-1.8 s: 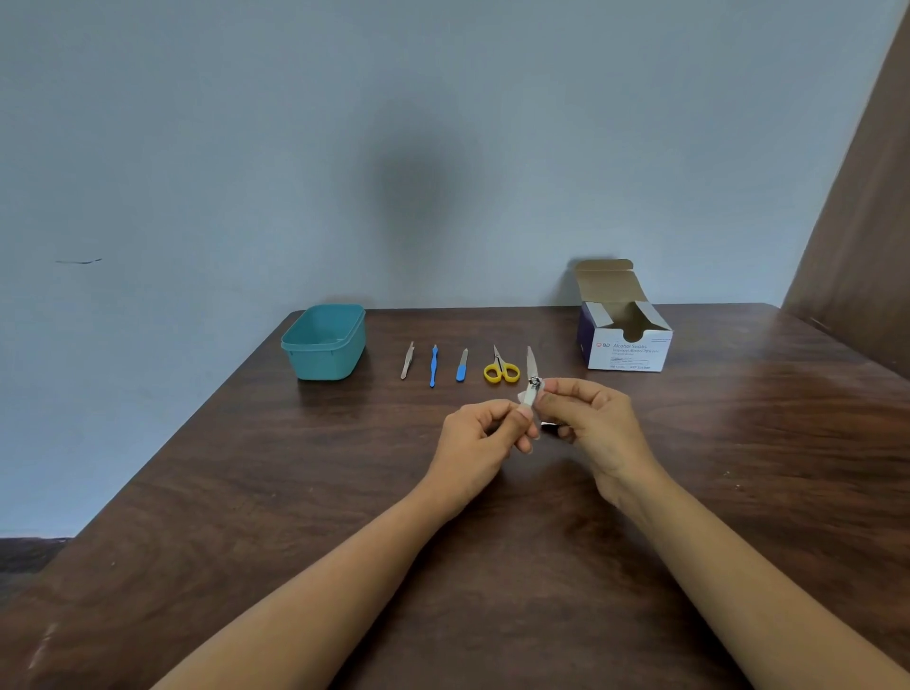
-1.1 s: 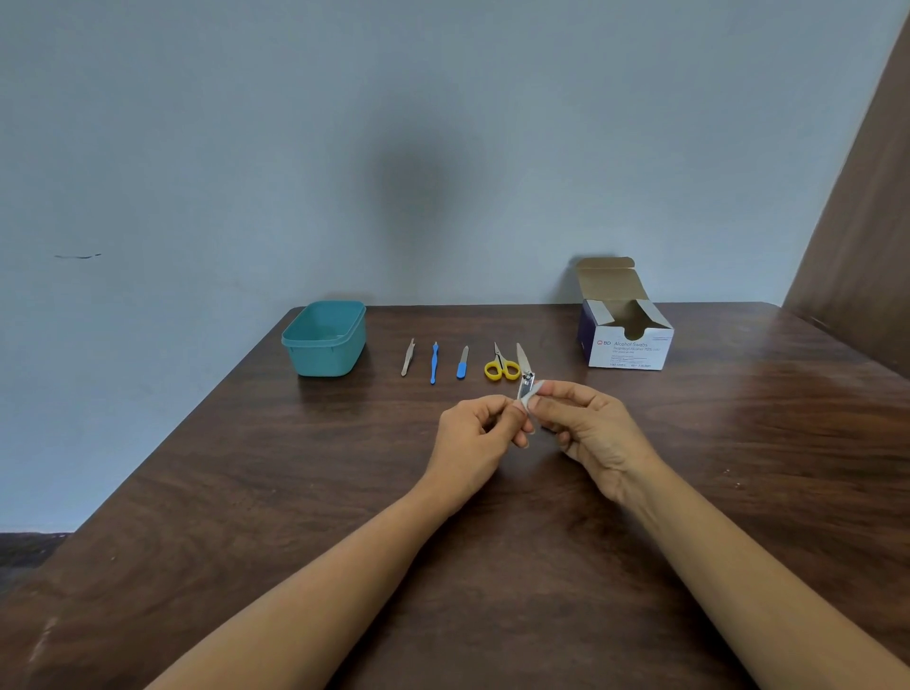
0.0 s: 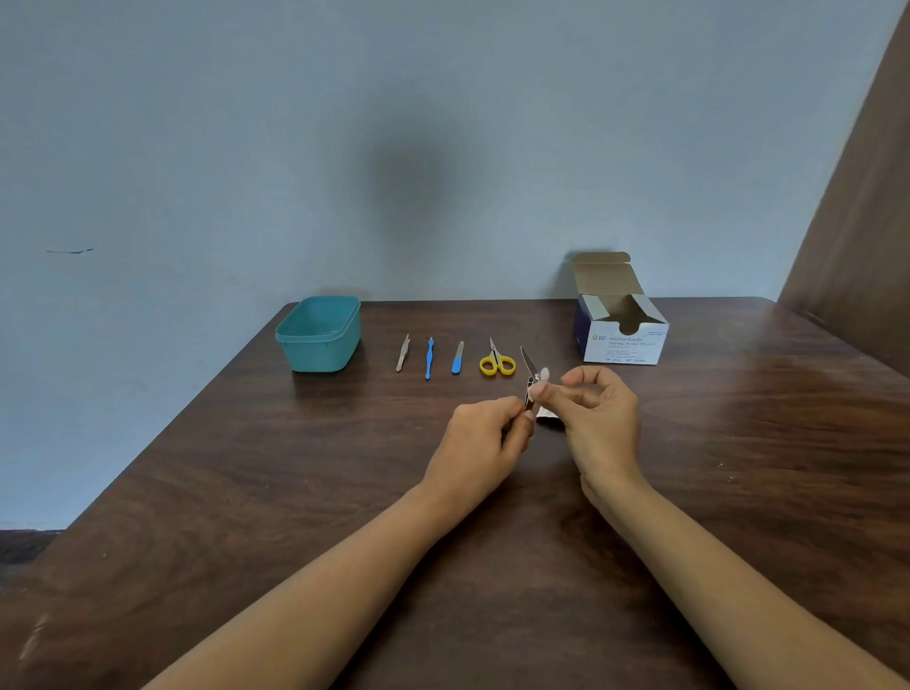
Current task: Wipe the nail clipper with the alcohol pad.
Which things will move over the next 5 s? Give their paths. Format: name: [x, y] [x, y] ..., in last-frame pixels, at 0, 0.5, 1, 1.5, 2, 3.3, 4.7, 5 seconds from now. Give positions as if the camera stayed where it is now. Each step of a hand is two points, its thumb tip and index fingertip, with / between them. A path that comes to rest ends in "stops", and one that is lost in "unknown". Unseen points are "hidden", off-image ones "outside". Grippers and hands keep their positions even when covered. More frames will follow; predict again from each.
silver nail clipper: [532, 384] [529, 382] [515, 377] [519, 378] stops
white alcohol pad: [540, 381] [540, 382] [524, 391] [525, 391] [537, 382] [525, 379] [516, 385] [520, 389]
left hand: [528, 409]/[527, 431] [526, 408]/[526, 429] [516, 399]/[528, 423] [522, 400]/[532, 426] [524, 396]/[531, 424] [514, 390]/[522, 419] [525, 398]/[530, 420] [498, 368]/[512, 409]
right hand: [530, 385]/[563, 380] [530, 383]/[563, 382] [519, 391]/[516, 384] [518, 387]/[513, 392] [534, 378]/[527, 379] [519, 384]/[514, 393] [517, 391]/[506, 398] [517, 392]/[515, 397]

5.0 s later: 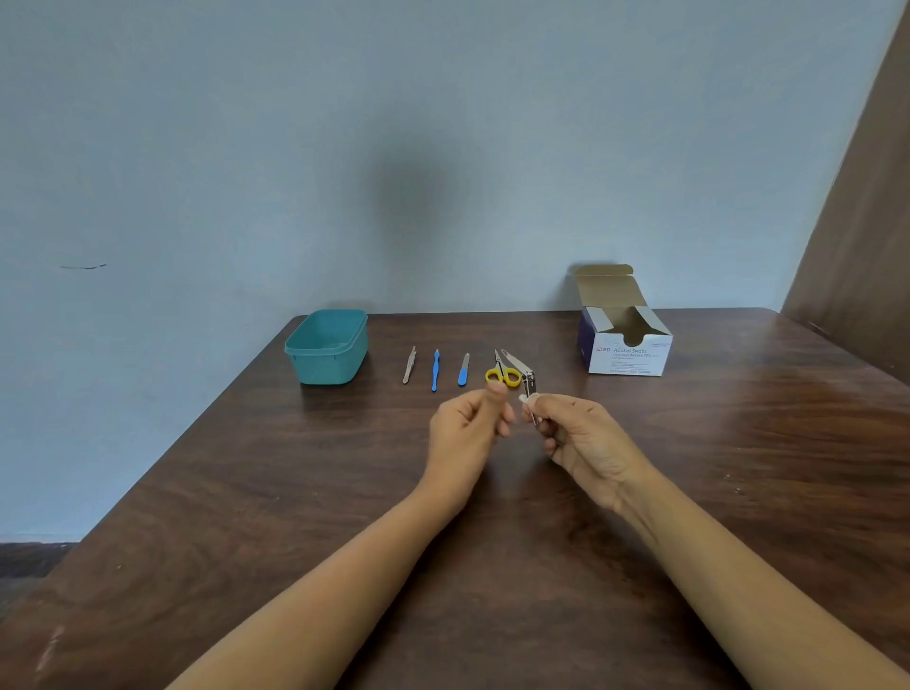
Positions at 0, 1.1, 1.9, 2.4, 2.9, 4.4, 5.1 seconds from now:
silver nail clipper: [529, 386] [512, 394] [518, 417] [525, 420] [511, 401] [505, 396] [468, 382]
white alcohol pad: [526, 401] [512, 426] [537, 394] [545, 385] [535, 395] [507, 429] [503, 427]
left hand: [505, 381]/[519, 421] [508, 391]/[527, 393] [524, 403]/[545, 420] [530, 405]/[548, 423] [507, 387]/[525, 390] [499, 386]/[525, 395] [467, 372]/[487, 373]
right hand: [523, 404]/[522, 409] [508, 433]/[500, 433] [534, 395]/[525, 408] [538, 388]/[533, 389] [531, 396]/[529, 398] [503, 420]/[504, 433] [501, 421]/[501, 429]

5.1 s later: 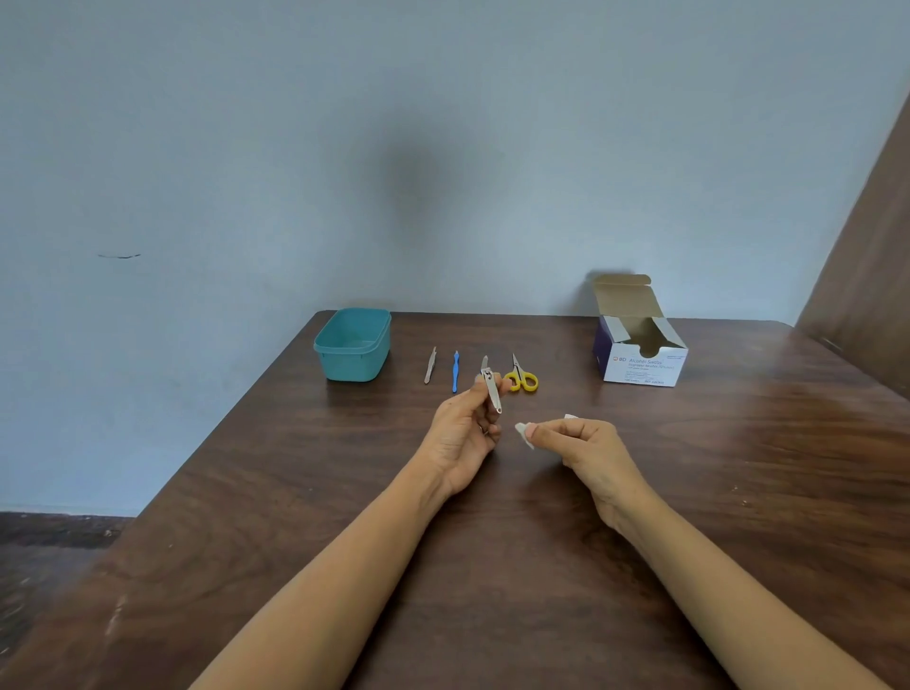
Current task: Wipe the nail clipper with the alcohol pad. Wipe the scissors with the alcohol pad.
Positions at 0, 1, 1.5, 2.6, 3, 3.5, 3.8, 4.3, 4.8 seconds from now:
white alcohol pad: [523, 432] [422, 368] [423, 369] [516, 339] [595, 354] [604, 364] [601, 363] [526, 403] [512, 418]
yellow-handled scissors: [520, 376] [520, 376] [520, 376] [520, 376] [520, 376] [530, 364] [532, 362] [494, 389] [506, 398]
left hand: [491, 379]/[511, 381] [369, 286]/[355, 309] [366, 324]/[365, 320] [489, 326]/[476, 334] [532, 376]/[511, 376] [522, 370]/[521, 382] [539, 373]/[532, 374] [499, 397]/[505, 392] [502, 409]/[511, 399]
right hand: [522, 427]/[521, 434] [422, 363]/[424, 370] [424, 363]/[426, 371] [516, 332]/[518, 338] [598, 355]/[603, 348] [607, 372]/[611, 363] [603, 367]/[608, 364] [526, 407]/[523, 402] [512, 421]/[508, 420]

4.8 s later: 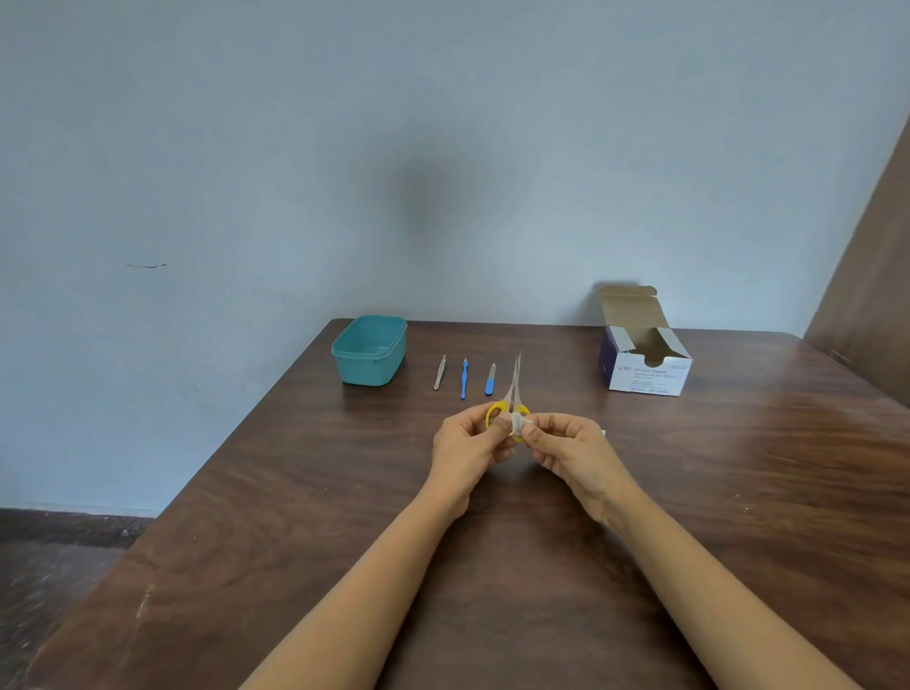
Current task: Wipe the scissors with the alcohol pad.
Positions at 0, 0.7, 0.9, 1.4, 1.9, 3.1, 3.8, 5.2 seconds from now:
white alcohol pad: [518, 424] [525, 432] [521, 439] [533, 424] [530, 424] [519, 446] [515, 457] [550, 407]
yellow-handled scissors: [512, 404] [498, 415] [497, 423] [493, 416] [507, 430] [509, 444] [511, 445] [552, 398]
left hand: [508, 415]/[517, 405] [444, 395]/[467, 400] [437, 389]/[459, 402] [435, 378]/[454, 397] [460, 380]/[478, 404] [471, 385]/[482, 406] [475, 381]/[485, 408] [541, 427]/[545, 459]
right hand: [518, 427]/[513, 426] [528, 439]/[518, 437] [523, 446]/[514, 450] [537, 432]/[535, 430] [540, 422]/[536, 427] [528, 426]/[522, 449] [513, 450]/[510, 457] [555, 403]/[547, 410]

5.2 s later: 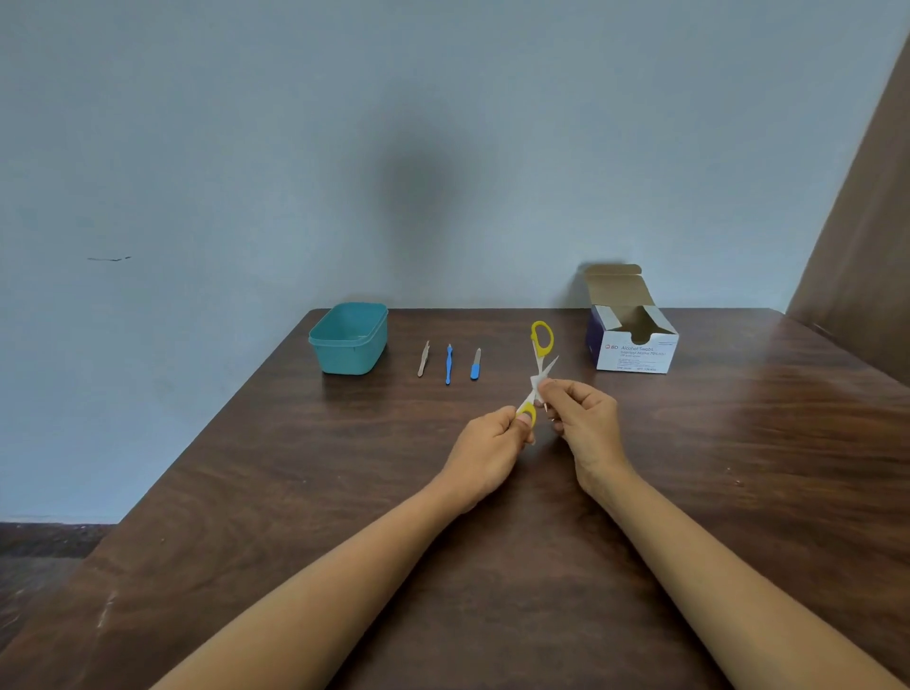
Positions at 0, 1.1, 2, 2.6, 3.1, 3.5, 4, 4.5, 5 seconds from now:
white alcohol pad: [537, 387] [508, 377] [506, 383] [501, 394] [503, 390] [500, 400] [503, 392] [518, 368] [523, 371]
yellow-handled scissors: [539, 377] [509, 367] [509, 369] [502, 369] [507, 372] [501, 367] [484, 355] [512, 364] [520, 373]
left hand: [528, 407]/[533, 440] [489, 390]/[492, 417] [491, 390]/[497, 417] [483, 390]/[493, 415] [484, 392]/[492, 417] [477, 388]/[487, 413] [470, 379]/[484, 408] [490, 390]/[497, 419] [502, 395]/[503, 427]
right hand: [542, 382]/[534, 390] [510, 373]/[498, 391] [507, 380]/[500, 384] [503, 393]/[497, 401] [505, 390]/[501, 396] [502, 398]/[498, 405] [506, 392]/[501, 400] [517, 370]/[512, 374] [521, 369]/[516, 374]

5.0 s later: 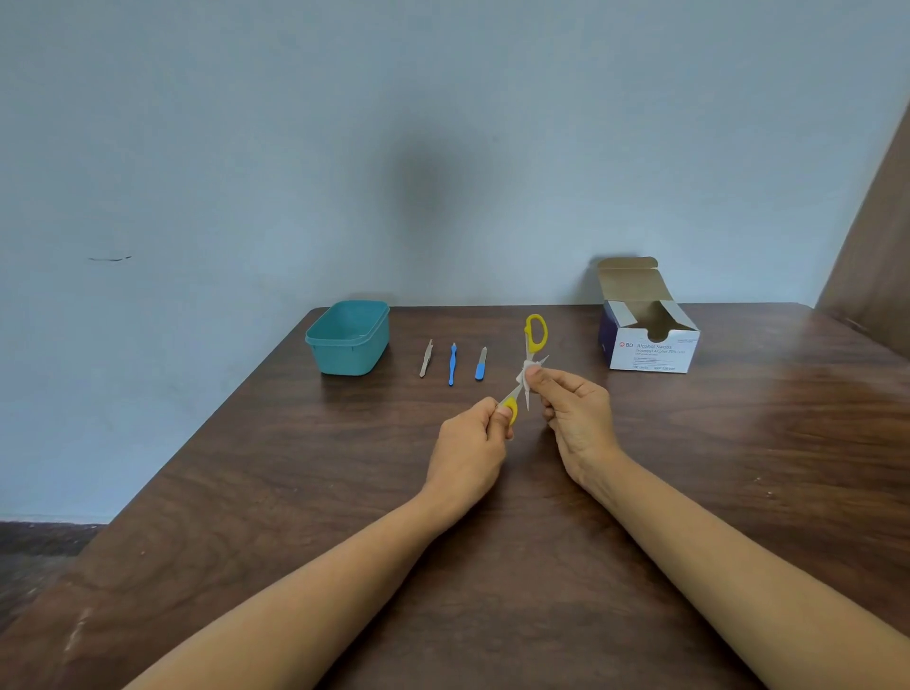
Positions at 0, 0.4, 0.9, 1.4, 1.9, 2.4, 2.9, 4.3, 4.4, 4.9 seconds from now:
white alcohol pad: [529, 371] [530, 374] [531, 372] [548, 368] [547, 368] [554, 363] [580, 354] [566, 346] stops
yellow-handled scissors: [526, 373] [526, 376] [526, 378] [534, 379] [533, 381] [536, 382] [547, 388] [541, 379] [540, 379] [546, 385]
right hand: [527, 369]/[522, 374] [525, 371]/[521, 379] [528, 369]/[522, 377] [541, 364]/[538, 372] [537, 363]/[534, 374] [545, 359]/[542, 369] [573, 350]/[572, 366] [561, 346]/[559, 349] [561, 345]/[560, 348] [567, 340]/[564, 344]

